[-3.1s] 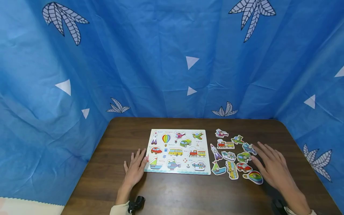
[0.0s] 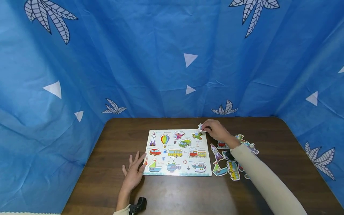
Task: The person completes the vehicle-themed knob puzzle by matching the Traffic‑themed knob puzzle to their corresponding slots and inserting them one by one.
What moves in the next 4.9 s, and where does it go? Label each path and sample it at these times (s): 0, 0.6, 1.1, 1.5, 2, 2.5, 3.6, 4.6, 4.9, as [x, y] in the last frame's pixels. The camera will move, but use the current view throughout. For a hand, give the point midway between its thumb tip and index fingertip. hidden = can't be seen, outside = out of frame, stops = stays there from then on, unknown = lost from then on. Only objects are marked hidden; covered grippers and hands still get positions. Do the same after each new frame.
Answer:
pink helicopter puzzle piece: [203, 128] [184, 130] [178, 136] [177, 136] [177, 135] [176, 136] [176, 135] [179, 133] [179, 133]
right hand: [203, 130] [184, 132] [178, 135] [178, 137] [176, 138] [176, 136] [176, 136] [202, 138] [213, 148]

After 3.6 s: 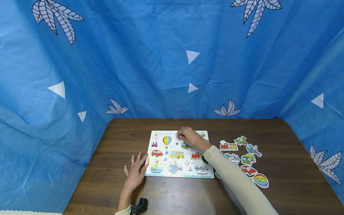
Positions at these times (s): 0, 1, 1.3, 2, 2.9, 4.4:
purple rocket puzzle piece: [220, 153] [220, 153] [220, 153] [221, 152] [208, 143] [162, 138]
right hand: [178, 137] [205, 139] [215, 149] [220, 154] [206, 145] [160, 137]

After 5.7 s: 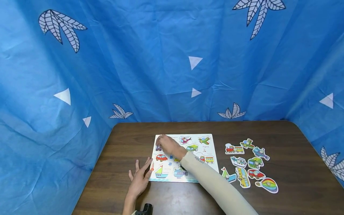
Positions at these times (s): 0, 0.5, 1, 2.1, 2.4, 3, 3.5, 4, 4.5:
purple rocket puzzle piece: [159, 145] [158, 144] [163, 140] stops
white vehicle puzzle board: [184, 156] [184, 156] [184, 156] [184, 156] [185, 157] [187, 156] [189, 155] [192, 154] [192, 155]
right hand: [157, 147] [157, 147] [166, 143] [203, 140] [216, 142] [230, 148] [233, 152] stops

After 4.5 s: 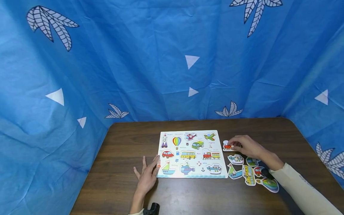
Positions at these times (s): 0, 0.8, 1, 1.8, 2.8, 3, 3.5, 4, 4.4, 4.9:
red train puzzle piece: [232, 146] [223, 149] [220, 150] [211, 156] stops
right hand: [231, 148] [222, 151] [219, 152] [209, 158] [209, 159] [209, 158] [222, 146] [235, 143] [241, 142] [244, 143]

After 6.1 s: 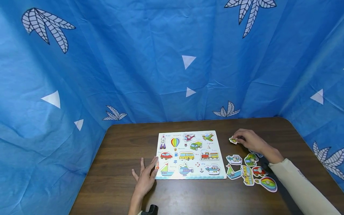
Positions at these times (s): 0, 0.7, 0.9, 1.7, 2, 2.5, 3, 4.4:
green airplane puzzle piece: [235, 140] [223, 138] [219, 138] [208, 137] stops
right hand: [236, 141] [222, 140] [219, 139] [207, 138] [206, 138] [206, 138] [207, 137] [245, 144]

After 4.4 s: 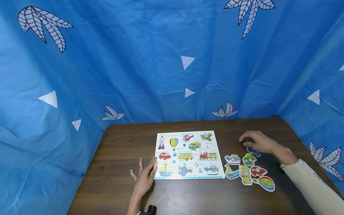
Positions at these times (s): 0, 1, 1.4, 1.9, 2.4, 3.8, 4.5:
blue submarine puzzle piece: [253, 150] [253, 149] [253, 149] [252, 147] [240, 148] [206, 158] [192, 164]
right hand: [243, 144] [254, 152] [253, 152] [253, 149] [241, 151] [206, 162] [191, 167]

